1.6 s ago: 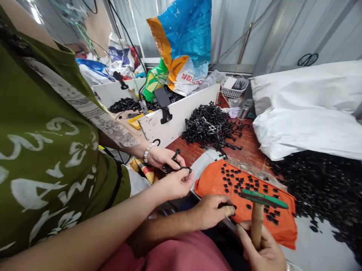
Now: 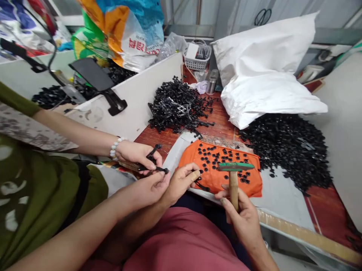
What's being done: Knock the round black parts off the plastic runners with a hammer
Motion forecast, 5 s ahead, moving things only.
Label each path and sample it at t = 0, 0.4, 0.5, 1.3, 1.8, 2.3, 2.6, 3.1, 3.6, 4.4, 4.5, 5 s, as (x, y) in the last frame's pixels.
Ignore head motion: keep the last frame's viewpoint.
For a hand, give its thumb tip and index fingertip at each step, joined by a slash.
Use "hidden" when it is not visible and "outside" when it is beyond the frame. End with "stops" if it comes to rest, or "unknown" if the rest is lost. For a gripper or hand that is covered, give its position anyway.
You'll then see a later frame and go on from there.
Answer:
green-headed hammer with wooden handle: (234, 183) (240, 195) (236, 196) (226, 193) (226, 194) (225, 193) (230, 175) (220, 159) (218, 158) (222, 163) (223, 165) (228, 191)
small black plastic runner: (199, 180) (199, 171) (199, 165) (204, 162) (204, 164) (204, 165) (203, 165) (202, 165) (202, 164) (210, 180) (204, 165) (204, 162)
left hand: (164, 178)/(167, 178) (162, 174)/(168, 175) (157, 171)/(167, 178) (202, 152)/(199, 155) (202, 152)/(200, 155) (203, 153)/(200, 155) (201, 153)/(200, 156) (200, 152)/(200, 154) (199, 151)/(200, 153) (207, 181)/(212, 179) (202, 169)/(204, 168) (202, 165)/(200, 165)
right hand: (222, 196)/(220, 191) (234, 208)/(230, 200) (233, 208)/(229, 201) (228, 207)/(223, 200) (228, 207)/(222, 199) (228, 207)/(222, 198) (239, 192)/(233, 175) (228, 174)/(223, 158) (228, 173)/(223, 158) (216, 179)/(213, 177) (223, 182)/(218, 172) (237, 206)/(230, 193)

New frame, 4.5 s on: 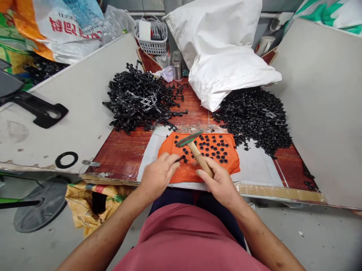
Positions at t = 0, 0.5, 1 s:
green-headed hammer with wooden handle: (197, 154) (208, 177) (208, 175)
right hand: (198, 172)/(194, 163) (218, 189)/(211, 178) (218, 186)/(210, 174)

